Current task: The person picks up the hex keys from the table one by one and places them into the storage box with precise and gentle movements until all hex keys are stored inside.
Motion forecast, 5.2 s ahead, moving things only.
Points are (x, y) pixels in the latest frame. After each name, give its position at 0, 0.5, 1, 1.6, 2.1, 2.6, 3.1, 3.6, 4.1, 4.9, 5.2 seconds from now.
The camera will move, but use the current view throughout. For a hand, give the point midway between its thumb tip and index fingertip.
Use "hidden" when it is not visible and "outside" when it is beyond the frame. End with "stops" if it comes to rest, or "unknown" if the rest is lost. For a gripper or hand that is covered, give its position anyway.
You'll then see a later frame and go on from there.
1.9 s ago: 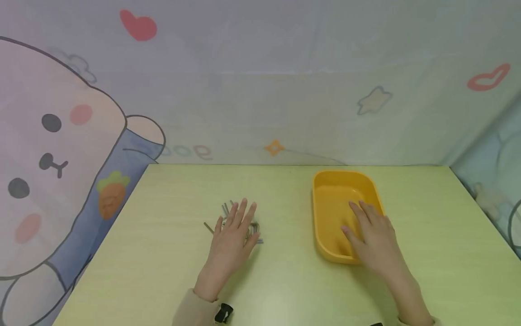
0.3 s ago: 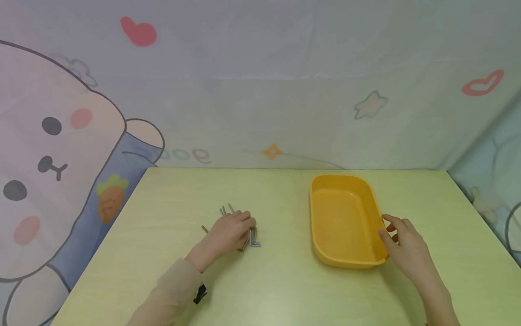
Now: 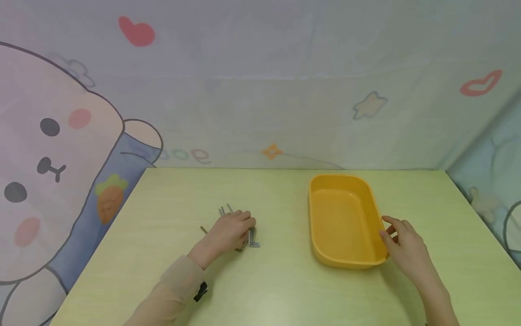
gold hex key: hidden hidden hidden hidden hidden (267, 227) (271, 219) (289, 220) (311, 223) (343, 232) (353, 237)
left hand: (248, 225) (249, 225) (250, 222) (251, 221) (251, 220) (260, 218) (263, 212) (279, 211) (299, 213) (330, 219) (343, 223)

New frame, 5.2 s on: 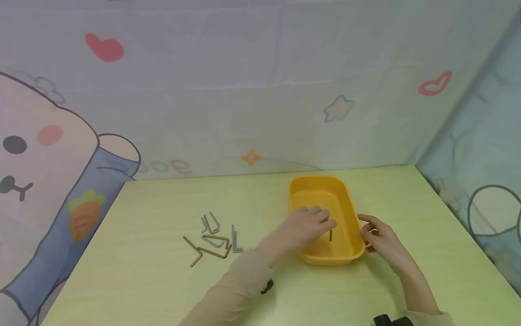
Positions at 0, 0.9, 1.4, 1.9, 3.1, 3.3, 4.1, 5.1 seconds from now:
left hand: (320, 221) (322, 226) (325, 228) (325, 230) (322, 230) (318, 227) (304, 222) (285, 233)

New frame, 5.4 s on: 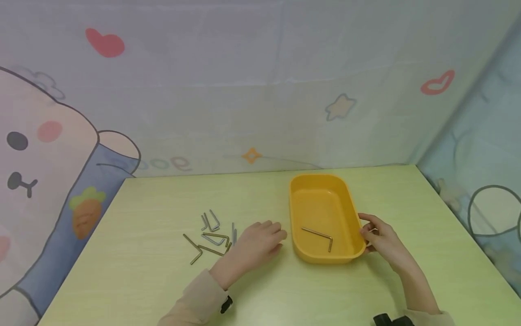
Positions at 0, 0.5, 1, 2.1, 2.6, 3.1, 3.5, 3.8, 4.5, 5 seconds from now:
gold hex key: (214, 251) (214, 251) (214, 251) hidden (225, 254) (231, 246) (232, 246) (233, 245) (239, 247) (250, 245)
left hand: (278, 236) (266, 242) (252, 246) (227, 245) (225, 245) (225, 245) (225, 245) (226, 244) (229, 241) (236, 242)

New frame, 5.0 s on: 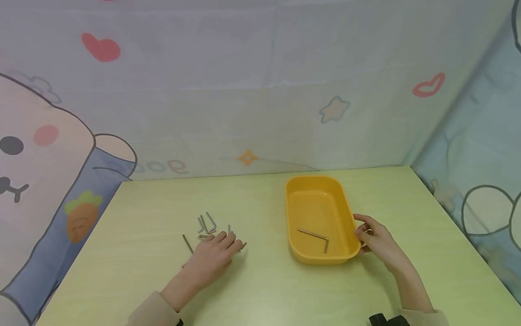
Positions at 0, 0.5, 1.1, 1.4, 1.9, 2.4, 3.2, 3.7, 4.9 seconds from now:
gold hex key: (243, 245) (260, 245) (286, 240) (297, 239) hidden hidden hidden hidden (310, 242)
left hand: (232, 244) (247, 244) (273, 237) (284, 236) (304, 236) (308, 234) stops

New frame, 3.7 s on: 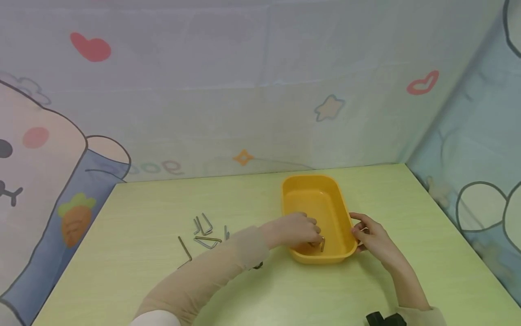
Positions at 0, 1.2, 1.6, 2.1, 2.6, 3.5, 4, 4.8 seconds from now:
left hand: (305, 237) (306, 233) (302, 224) (298, 215) (289, 217) (262, 229) (250, 236) (236, 243)

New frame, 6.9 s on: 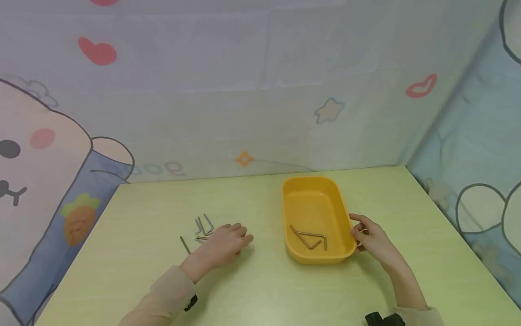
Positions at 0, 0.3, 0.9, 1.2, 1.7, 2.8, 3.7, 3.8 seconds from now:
left hand: (243, 237) (249, 237) (263, 230) (269, 227) (285, 222) (305, 216) (312, 225) (311, 225)

